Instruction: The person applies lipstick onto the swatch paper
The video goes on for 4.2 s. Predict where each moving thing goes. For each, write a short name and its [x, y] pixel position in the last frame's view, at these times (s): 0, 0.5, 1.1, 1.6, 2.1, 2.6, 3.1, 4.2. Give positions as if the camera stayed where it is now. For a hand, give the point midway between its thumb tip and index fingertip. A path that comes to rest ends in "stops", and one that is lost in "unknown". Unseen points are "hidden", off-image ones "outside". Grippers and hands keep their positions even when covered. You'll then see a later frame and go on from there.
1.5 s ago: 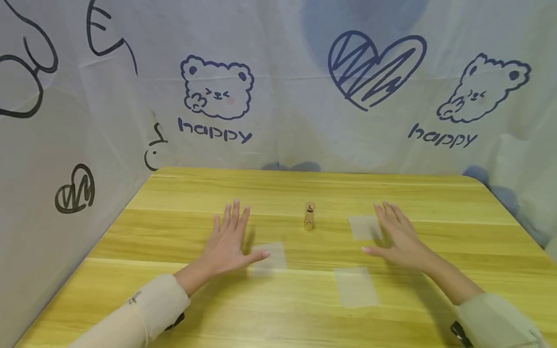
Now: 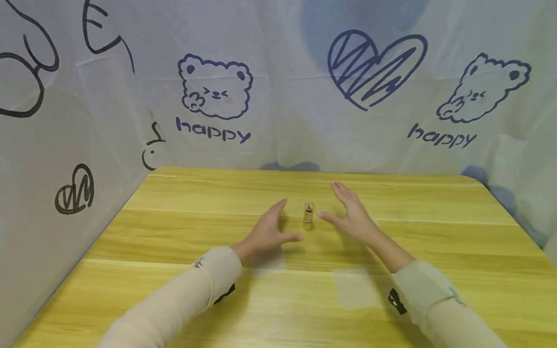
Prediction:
gold lipstick tube with red tip: [308, 221] [308, 221] [308, 221] [307, 221] [308, 219] [307, 218] [304, 223] [303, 247]
clear lipstick cap: [309, 211] [309, 211] [309, 210] [308, 210] [310, 209] [314, 208] [315, 213] [317, 242]
left hand: [292, 215] [302, 216] [307, 221] [307, 222] [306, 220] [307, 216] [304, 221] [301, 246]
right hand: [321, 196] [311, 199] [305, 204] [304, 205] [306, 204] [312, 203] [315, 208] [320, 237]

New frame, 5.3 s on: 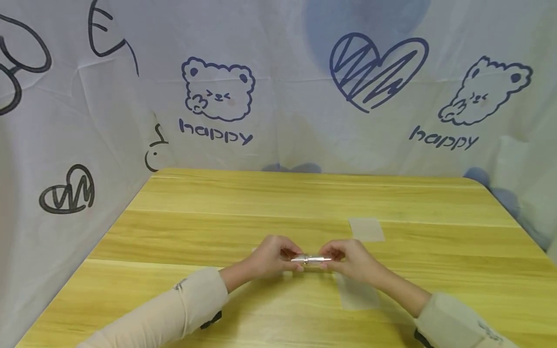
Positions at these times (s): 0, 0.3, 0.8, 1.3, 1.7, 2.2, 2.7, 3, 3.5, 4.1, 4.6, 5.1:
gold lipstick tube with red tip: [302, 260] [301, 260] [300, 262] [294, 255] [293, 251] [292, 250] [292, 246] [293, 246] [295, 251] [298, 250] stops
clear lipstick cap: [319, 260] [318, 260] [318, 262] [324, 256] [326, 245] [323, 229] [318, 219] [320, 220] [324, 222] stops
left hand: [300, 259] [299, 260] [297, 262] [291, 256] [290, 253] [288, 252] [288, 250] [289, 250] [292, 253] [296, 254] [298, 252] [298, 249]
right hand: [316, 258] [316, 259] [316, 259] [322, 252] [322, 241] [321, 229] [316, 221] [317, 221] [322, 222] [320, 221] [329, 214] [334, 212]

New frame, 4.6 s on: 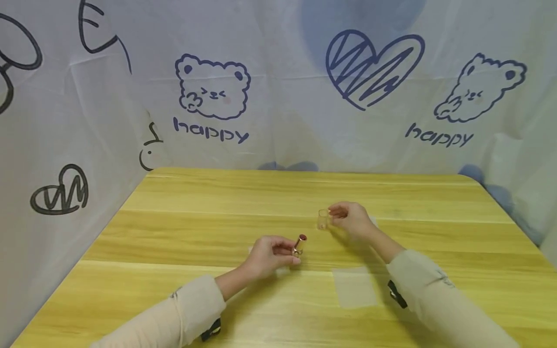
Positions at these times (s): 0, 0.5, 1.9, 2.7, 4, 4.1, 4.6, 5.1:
left hand: [295, 251] [296, 248] [304, 250] [306, 248] [305, 253] stops
right hand: [326, 213] [331, 211] [302, 237] [304, 239] [302, 241] stops

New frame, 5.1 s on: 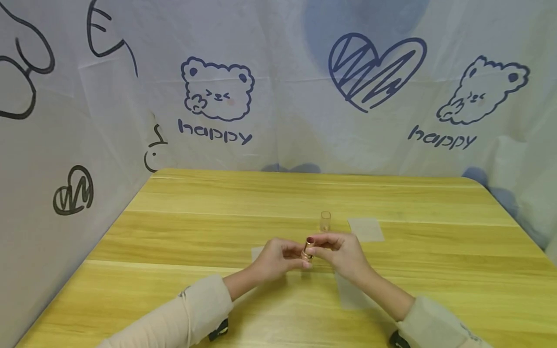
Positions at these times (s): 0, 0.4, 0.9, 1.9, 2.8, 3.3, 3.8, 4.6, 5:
right hand: [304, 243] [304, 241] [303, 241] [305, 246] [305, 242] [307, 241] [305, 240] [303, 236] [303, 231]

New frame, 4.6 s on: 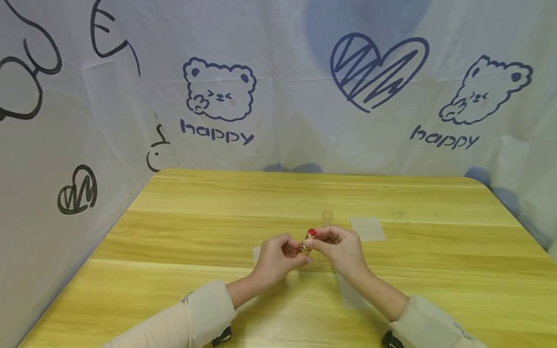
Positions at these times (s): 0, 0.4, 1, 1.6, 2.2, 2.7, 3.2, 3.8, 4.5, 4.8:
gold lipstick tube with red tip: [305, 246] [305, 242] [300, 242] [262, 234] [251, 241] [249, 244] [247, 243] [253, 243] [261, 239] [263, 239]
left hand: [303, 251] [305, 247] [298, 246] [260, 239] [249, 242] [248, 244] [249, 241] [257, 240] [264, 237] [266, 237]
right hand: [305, 236] [305, 231] [299, 231] [283, 236] [280, 249] stops

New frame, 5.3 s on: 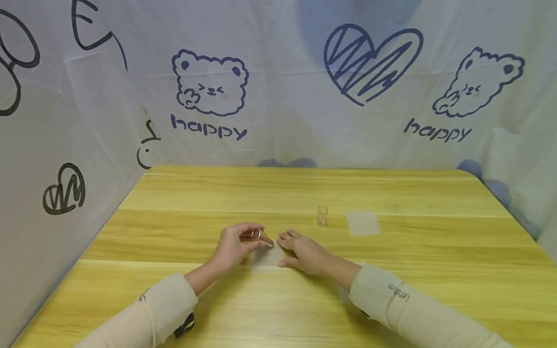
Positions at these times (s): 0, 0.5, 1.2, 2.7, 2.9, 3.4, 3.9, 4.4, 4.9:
gold lipstick tube with red tip: [259, 236] [262, 237] [263, 238] [263, 240] [263, 241] [261, 243] [258, 245] [256, 247] [254, 251]
left hand: [263, 233] [265, 232] [267, 235] [267, 239] [267, 240] [266, 243] [263, 243] [261, 246] [260, 249]

